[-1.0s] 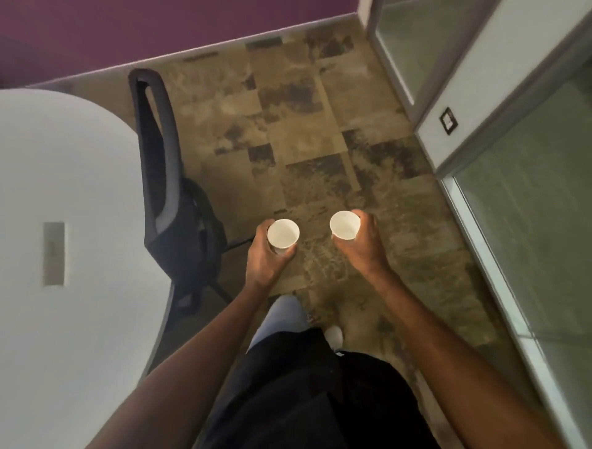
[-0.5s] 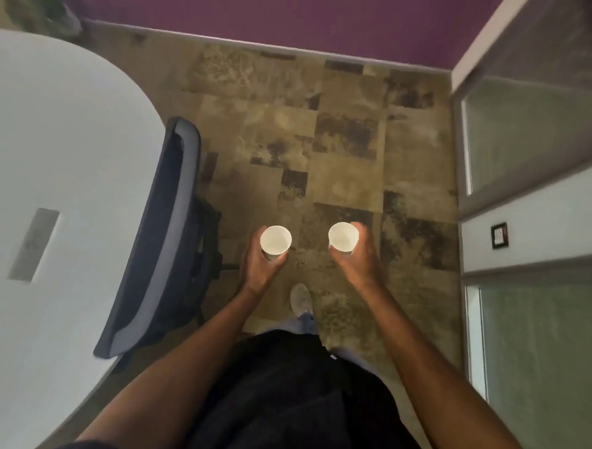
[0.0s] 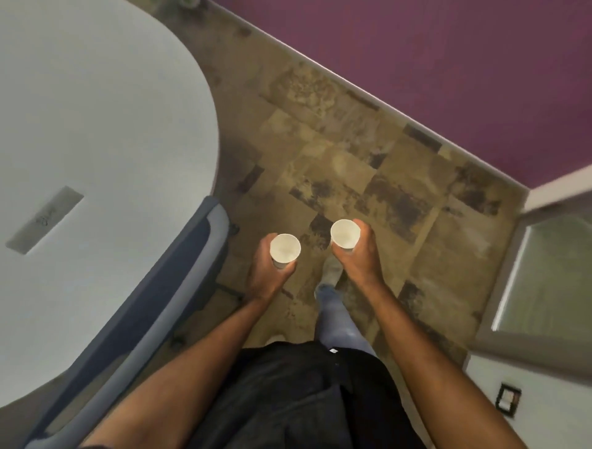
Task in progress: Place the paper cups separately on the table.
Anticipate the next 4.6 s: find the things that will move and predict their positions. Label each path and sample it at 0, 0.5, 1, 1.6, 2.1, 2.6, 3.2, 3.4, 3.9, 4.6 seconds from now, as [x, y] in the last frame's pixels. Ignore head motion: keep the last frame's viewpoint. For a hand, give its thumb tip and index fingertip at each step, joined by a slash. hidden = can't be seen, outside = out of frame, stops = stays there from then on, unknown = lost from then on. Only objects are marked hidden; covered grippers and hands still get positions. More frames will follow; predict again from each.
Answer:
white paper cup: [345, 235] [317, 129] [232, 88] [129, 111] [94, 153] [86, 168] stops
white paper cup: [285, 250] [270, 155] [200, 124] [146, 155] [148, 153] [162, 144] [164, 122] [165, 105] [179, 46] outside
left hand: [296, 264]/[276, 237] [286, 158]/[256, 149] [215, 114]/[187, 120] [154, 140]/[133, 166] [149, 139]/[142, 166] [161, 130]/[157, 157] [164, 110]/[157, 135] [168, 92]/[157, 117] [192, 44]/[169, 56] outside
right hand: [332, 244]/[356, 223] [310, 137]/[319, 112] [228, 94]/[223, 68] [137, 112]/[111, 97] [104, 141]/[73, 143] [95, 155]/[64, 160] [120, 120]/[90, 115] [149, 101]/[137, 109] [191, 39]/[174, 50] outside

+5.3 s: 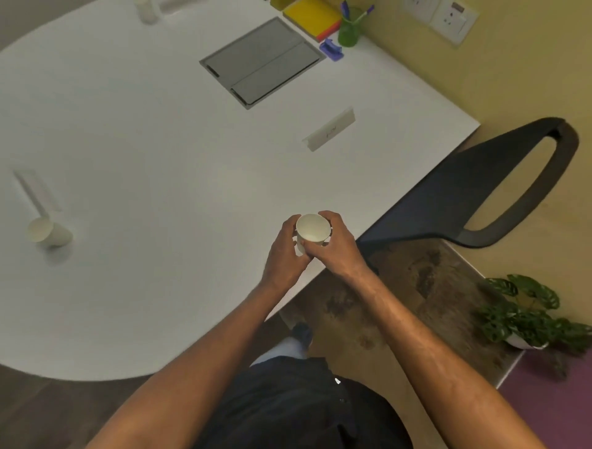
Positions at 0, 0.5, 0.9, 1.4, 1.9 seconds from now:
white paper cup: [313, 230] [337, 144] [366, 114] [371, 95] [368, 90]
left hand: [321, 247]/[306, 215] [310, 173]/[298, 155] [298, 163]/[288, 150] stops
right hand: [298, 242]/[317, 214] [328, 152]/[343, 132] [356, 123]/[371, 106] [362, 102]/[378, 89] [360, 97]/[374, 84]

